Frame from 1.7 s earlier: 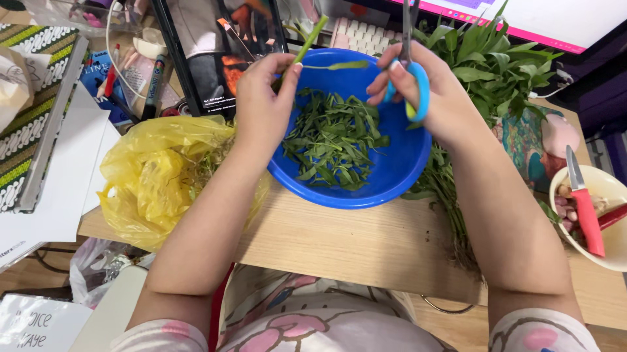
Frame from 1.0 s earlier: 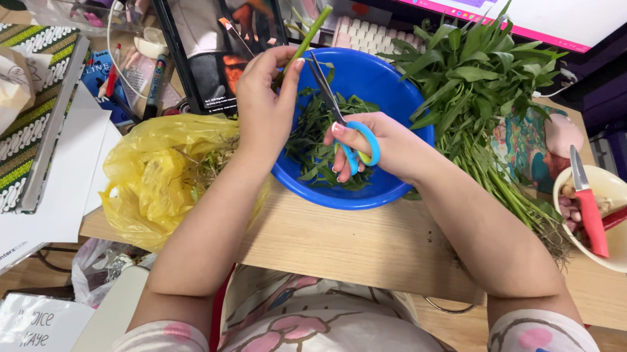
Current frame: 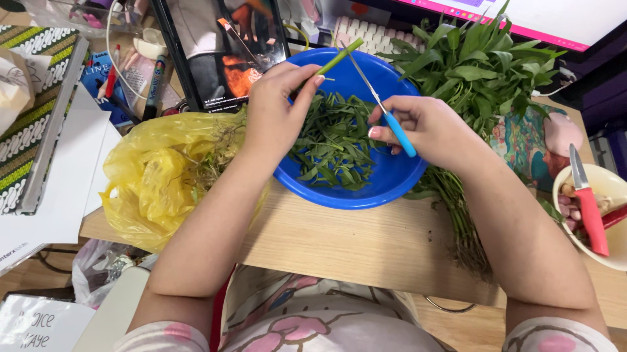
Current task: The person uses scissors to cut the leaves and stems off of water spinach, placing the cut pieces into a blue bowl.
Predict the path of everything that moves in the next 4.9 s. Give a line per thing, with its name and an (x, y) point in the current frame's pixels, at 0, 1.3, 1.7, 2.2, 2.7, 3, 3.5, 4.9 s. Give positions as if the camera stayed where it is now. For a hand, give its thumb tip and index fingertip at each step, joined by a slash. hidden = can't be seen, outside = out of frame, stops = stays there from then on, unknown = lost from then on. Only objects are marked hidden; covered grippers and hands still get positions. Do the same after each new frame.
blue-handled scissors: (382, 108) (307, 163) (252, 222) (241, 215) (267, 250) (474, 130) (479, 141) hidden
water spinach stalk: (318, 73) (85, 117) (201, 183) (192, 185) (183, 181) (176, 178) (163, 171) (163, 171)
yellow plastic bag: (173, 177) (173, 177) (173, 177) (173, 177) (167, 181) (157, 182) stops
left hand: (319, 78)/(318, 67) (6, 60)/(31, 56) (195, 171)/(206, 165) (198, 191)/(208, 193) (194, 178)/(197, 168) (218, 170)/(205, 170) (351, 113)/(357, 88) (423, 125)/(431, 103)
right hand: (371, 135)/(373, 127) (296, 198)/(294, 168) (251, 252)/(250, 215) (254, 218)/(240, 202) (290, 249)/(277, 234) (457, 148)/(470, 127) (476, 158)/(486, 140) unknown

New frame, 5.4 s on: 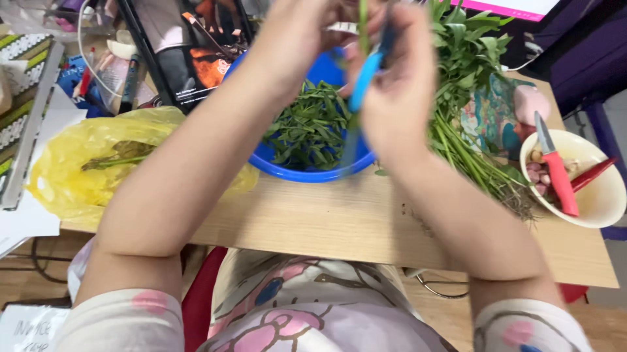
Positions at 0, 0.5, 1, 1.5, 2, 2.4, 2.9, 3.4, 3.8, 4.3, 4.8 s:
blue-handled scissors: (377, 54) (356, 77) (394, 103) (366, 83) (357, 101) (383, 105) (375, 110) (374, 122) (377, 123) (368, 119) (379, 118)
water spinach stalk: (362, 44) (190, 84) (223, 61) (245, 54) (256, 64) (260, 79) (274, 85) (275, 96) (276, 97) (278, 99) (275, 94)
left hand: outside outside/(245, 20) (244, 66)/(249, 80) (249, 32)/(263, 48) (276, 66)/(286, 57) (287, 63)/(303, 65) (301, 69)/(303, 68) (307, 85)/(311, 74) (309, 93)/(308, 76) (312, 98)/(311, 87) (307, 91)/(310, 74)
right hand: (346, 48)/(373, 12) (334, 107)/(337, 76) (379, 132)/(364, 105) (357, 107)/(346, 92) (351, 132)/(340, 114) (375, 138)/(365, 118) (375, 146)/(364, 129) (376, 154)/(370, 148) (379, 154)/(376, 151) (372, 145)/(366, 147) (381, 150)/(378, 148)

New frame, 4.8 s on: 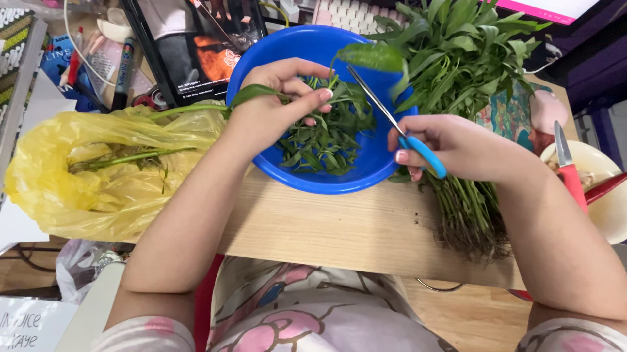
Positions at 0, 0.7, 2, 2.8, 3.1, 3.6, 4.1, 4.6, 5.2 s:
blue-handled scissors: (398, 128) (389, 119) (375, 125) (378, 111) (362, 119) (379, 101) (374, 109) (376, 109) (370, 110)
water spinach stalk: (289, 97) (293, 105) (282, 93) (274, 80) (283, 85) (285, 77) (278, 75) (272, 79) (280, 84)
left hand: (325, 96)/(328, 78) (327, 112)/(313, 78) (315, 87)/(313, 79) (305, 72)/(303, 66) (313, 80)/(313, 70) (305, 74)/(303, 69) (300, 66)/(300, 63) (300, 72)/(299, 59) (307, 81)/(306, 70)
right hand: (398, 163)/(393, 159) (388, 152)/(384, 149) (373, 153)/(374, 155) (373, 131)/(370, 134) (357, 145)/(358, 146) (370, 122)/(369, 125) (365, 132)/(366, 131) (365, 132)/(370, 134) (359, 134)/(365, 138)

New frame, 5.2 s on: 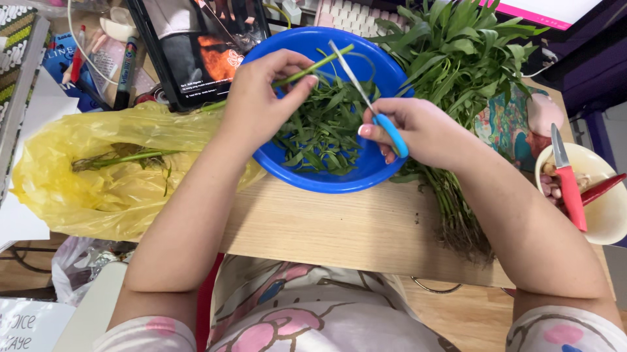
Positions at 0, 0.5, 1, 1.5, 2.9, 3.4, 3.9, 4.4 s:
blue-handled scissors: (371, 109) (370, 115) (375, 109) (360, 118) (357, 117) (375, 95) (358, 110) (357, 111)
water spinach stalk: (282, 82) (279, 79) (282, 81) (287, 81) (299, 77) (296, 63) (293, 60) (302, 63)
left hand: (309, 79)/(308, 68) (303, 73)/(305, 64) (304, 79)/(304, 70) (307, 77)/(306, 70) (301, 80)/(307, 81) (297, 68)/(306, 69) (295, 63)/(304, 69) (298, 68)/(306, 78)
right hand: (361, 132)/(366, 136) (363, 138)/(369, 140) (365, 131)/(370, 133) (349, 147)/(364, 144) (351, 134)/(352, 141) (367, 116)/(363, 121) (352, 132)/(351, 135) (352, 136)/(353, 137)

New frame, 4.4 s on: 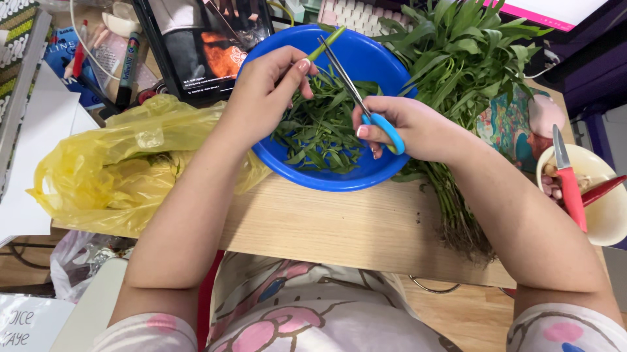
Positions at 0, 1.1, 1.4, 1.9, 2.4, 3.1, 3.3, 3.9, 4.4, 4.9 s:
blue-handled scissors: (363, 108) (367, 110) (368, 111) (388, 88) (392, 67) (400, 56) (365, 88) (343, 112) (345, 114) (395, 94)
water spinach stalk: (310, 59) (306, 54) (308, 56) (317, 66) (331, 92) (312, 63) (307, 54) (301, 44) (324, 73) (245, 98)
left hand: (305, 64)/(313, 74) (306, 61)/(311, 68) (307, 64)/(312, 70) (314, 72)/(316, 77) (326, 96)/(327, 94) (311, 73)/(314, 76) (304, 63)/(307, 60) (300, 54)/(306, 61) (318, 81)/(321, 84) (254, 47)/(264, 51)
right hand: (357, 133)/(358, 134) (359, 135)/(363, 135) (359, 134)/(363, 136) (369, 110)/(369, 104) (358, 88)/(376, 74) (372, 72)/(385, 57) (348, 105)/(350, 91) (328, 134)/(337, 130) (332, 136)/(341, 135) (400, 87)/(376, 112)

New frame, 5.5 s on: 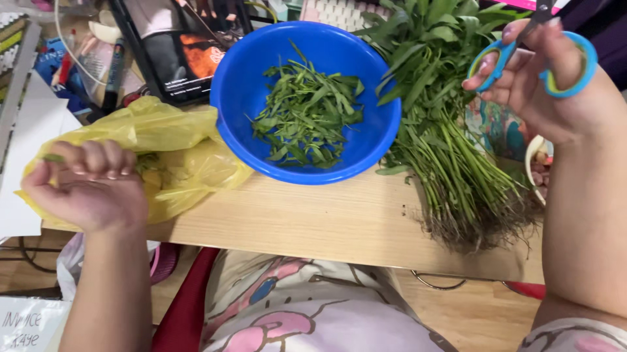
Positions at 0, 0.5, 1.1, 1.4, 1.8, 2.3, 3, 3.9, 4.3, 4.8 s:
blue-handled scissors: (527, 34) (456, 111) (479, 87) (589, 39) (515, 31) (410, 18) (424, 61) (416, 88) (404, 115) (383, 120)
water spinach stalk: (54, 158) (141, 162) (215, 165) stops
water spinach stalk: hidden hidden (498, 140) (596, 83) (565, 20) (381, 64) (272, 66) (275, 48) (288, 79) (289, 90)
yellow plastic bag: (142, 156) (142, 156) (133, 152) (109, 164) stops
left hand: (28, 168)/(79, 184) (157, 183)/(161, 179) (212, 175)/(212, 142) (203, 194)/(204, 159) (337, 126)/(351, 70) (418, 35)/(410, 17) (271, 73)/(270, 69) (269, 46)/(275, 54) (271, 89)/(275, 79) (274, 101)/(276, 91)
right hand: (554, 30)/(512, 50) (445, 139)/(459, 118) (485, 105)/(486, 81) (555, 57)/(563, 37) (517, 8)/outside (379, 1)/outside (400, 84)/(396, 66) (407, 115)/(393, 111) (396, 146)/(387, 140) (379, 149)/(373, 152)

